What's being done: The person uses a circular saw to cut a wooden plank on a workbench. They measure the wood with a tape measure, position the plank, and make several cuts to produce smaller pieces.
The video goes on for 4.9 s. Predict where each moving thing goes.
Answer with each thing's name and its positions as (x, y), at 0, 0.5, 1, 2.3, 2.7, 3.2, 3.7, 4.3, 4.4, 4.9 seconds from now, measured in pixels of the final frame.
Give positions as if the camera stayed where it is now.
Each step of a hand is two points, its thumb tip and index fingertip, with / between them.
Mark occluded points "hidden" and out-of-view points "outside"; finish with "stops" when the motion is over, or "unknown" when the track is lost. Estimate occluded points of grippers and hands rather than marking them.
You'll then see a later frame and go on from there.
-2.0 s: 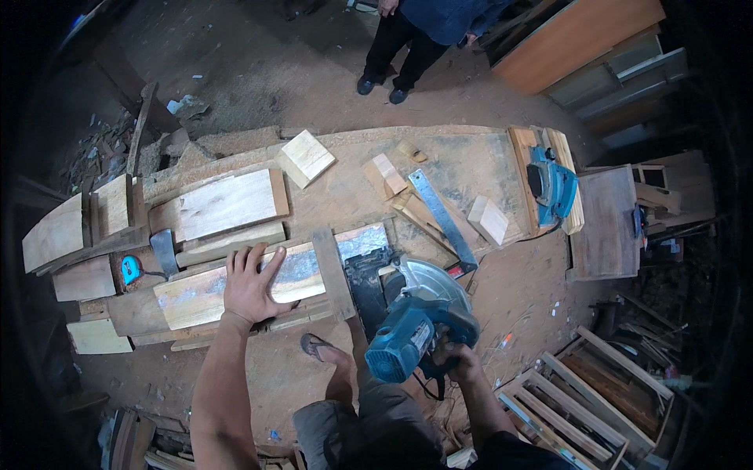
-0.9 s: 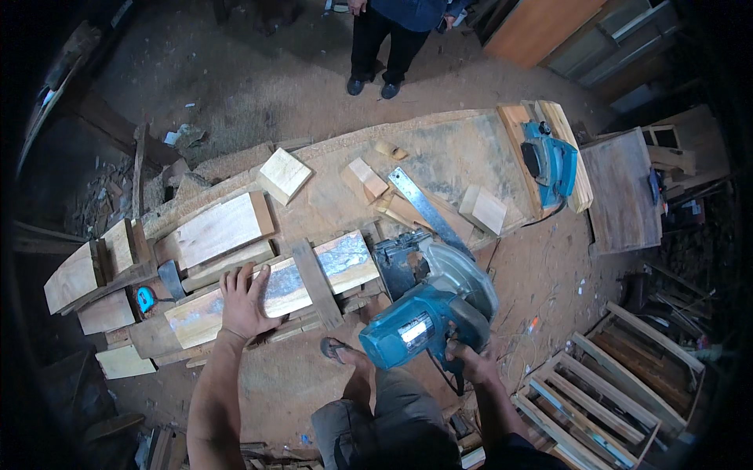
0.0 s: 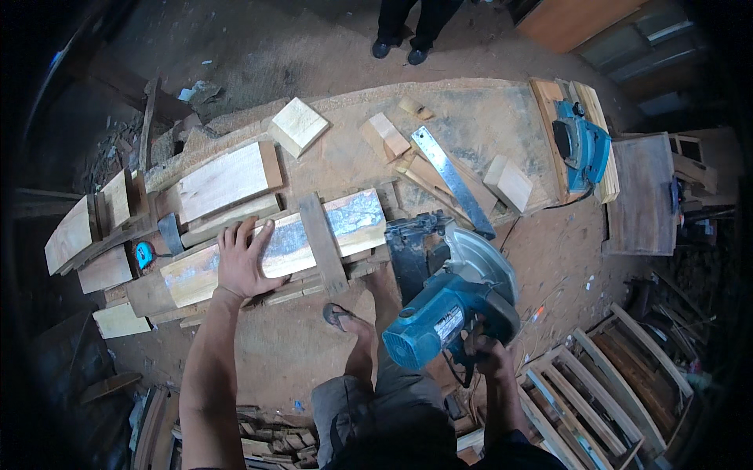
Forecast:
teal circular saw: (447, 300) (406, 307) (408, 307) (446, 273) (449, 278) (420, 312) (406, 306) stops
right hand: (480, 341)/(476, 321) (440, 342)/(438, 317) (439, 341)/(435, 319) (469, 313)/(471, 288) (471, 323)/(475, 297) (454, 344)/(451, 322) (442, 340)/(439, 321) stops

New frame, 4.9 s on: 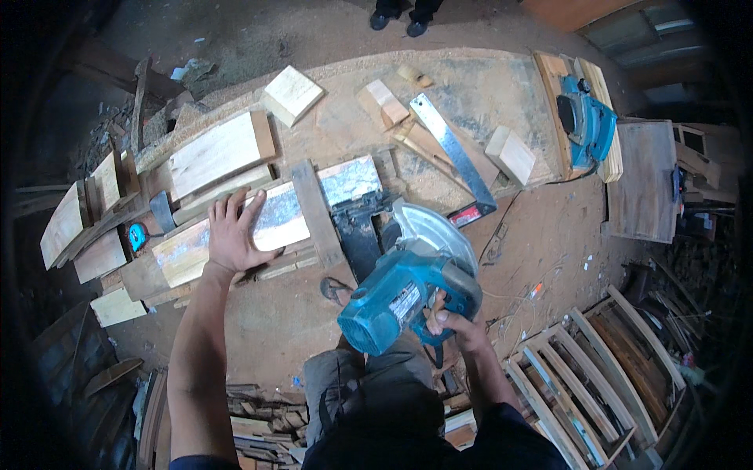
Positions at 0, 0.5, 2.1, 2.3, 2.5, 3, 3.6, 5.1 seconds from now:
teal circular saw: (404, 282) (406, 287) (416, 286) (456, 260) (458, 243) (448, 249) (454, 256) (522, 179)
left hand: (276, 250)/(260, 192) (277, 254)/(263, 197) (277, 253)/(259, 199) (279, 253)/(261, 200) (277, 253)/(263, 199) (275, 255)/(263, 197) (297, 250)/(283, 194) (306, 247)/(288, 190)
right hand: (438, 321)/(437, 303) (439, 321)/(439, 302) (438, 326)/(436, 300) (465, 316)/(469, 287) (467, 295)/(469, 268) (460, 297)/(462, 269) (475, 306)/(475, 278) (519, 220)/(533, 202)

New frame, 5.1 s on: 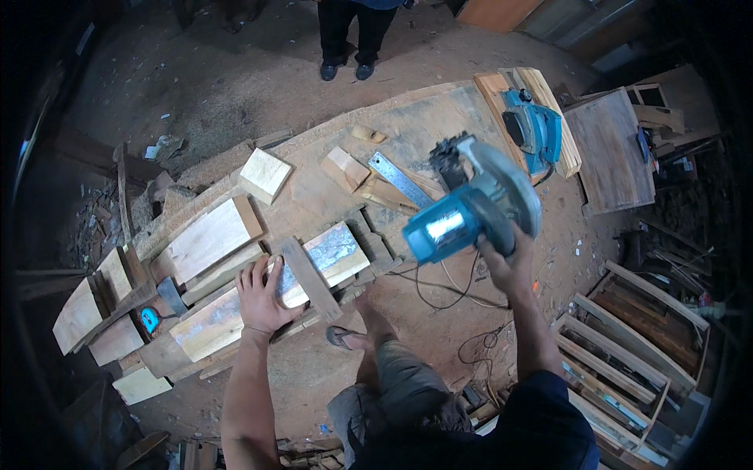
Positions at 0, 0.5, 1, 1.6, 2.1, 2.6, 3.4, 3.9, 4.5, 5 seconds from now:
teal circular saw: (476, 206) (471, 131) (465, 135) stops
left hand: (305, 306)/(278, 260) (306, 313)/(278, 268) (261, 310)/(228, 287) (186, 341)/(187, 340) (218, 349)/(188, 339) (210, 343)/(190, 337) (181, 341)/(186, 336) (183, 345)/(186, 339) (278, 322)/(240, 285) (273, 327)/(239, 287)
right hand: (482, 242)/(492, 222) (462, 152)/(472, 134) (362, 242)/(367, 226) (349, 255)/(349, 248) (349, 255)/(346, 254) (345, 253)/(342, 254) (348, 254)/(345, 250) (347, 254)/(344, 251) (343, 253)/(341, 255) (340, 258)/(338, 259)

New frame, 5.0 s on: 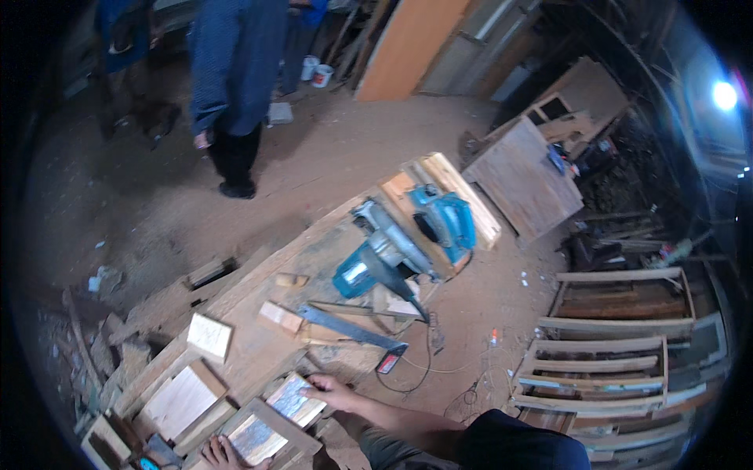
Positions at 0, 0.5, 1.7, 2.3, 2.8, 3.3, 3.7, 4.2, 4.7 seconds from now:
teal circular saw: (381, 255) (381, 255) (411, 336) (376, 422) (372, 425) (374, 423) (372, 424) (394, 405) (381, 401)
left hand: (266, 463)/(223, 436) (282, 453)/(240, 424) (283, 449)/(244, 416) stops
right hand: (301, 393)/(299, 392) (314, 380)/(316, 364) (450, 351)/(448, 341) (416, 432)/(405, 418) (411, 438)/(401, 426) (416, 437)/(406, 424) (414, 437)/(405, 427) (434, 428)/(430, 418) (419, 421)/(416, 409)

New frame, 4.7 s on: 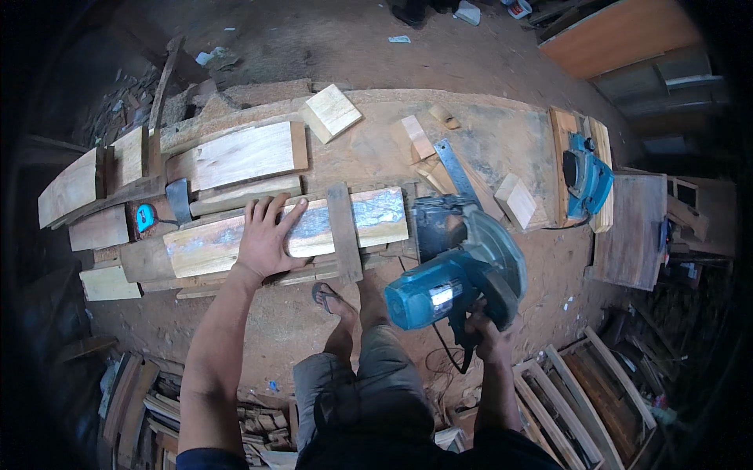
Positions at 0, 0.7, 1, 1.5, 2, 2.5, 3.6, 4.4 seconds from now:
teal circular saw: (454, 273) (417, 297) (416, 298) (415, 287) (415, 276) (415, 263) (415, 231) (406, 207)
right hand: (476, 315)/(479, 303) (447, 335)/(448, 323) (448, 335)/(448, 322) (448, 325)/(447, 312) (450, 316)/(448, 306) (450, 303)/(448, 294) (453, 273)/(452, 260) (446, 244)/(443, 227)

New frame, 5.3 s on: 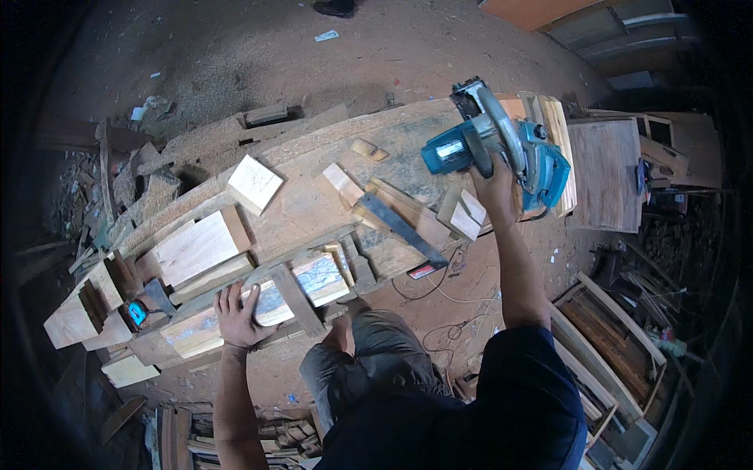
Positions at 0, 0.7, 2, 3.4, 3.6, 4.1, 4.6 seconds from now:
pale square wood block: (254, 184) (254, 184) (260, 185) (374, 341) (421, 343) (456, 329) (477, 265)
pinkish square wood block: (464, 214) (452, 210) (349, 154) (399, 323) (444, 332) (481, 323) (499, 275)
narrow plank-end offcut: (341, 263) (340, 243) (248, 173) (376, 305) (435, 307) (469, 314) (485, 272)
left hand: (280, 324)/(256, 286) (352, 259)/(350, 248) (249, 168)/(238, 165) (390, 319)/(375, 307) (447, 312)/(431, 296) (484, 308)/(477, 300) (479, 279)/(466, 268)
right hand: (472, 168)/(483, 149) (444, 234)/(458, 193) (348, 162)/(370, 134) (402, 334)/(386, 317) (443, 341)/(427, 325) (480, 337)/(463, 315) (499, 281)/(489, 270)

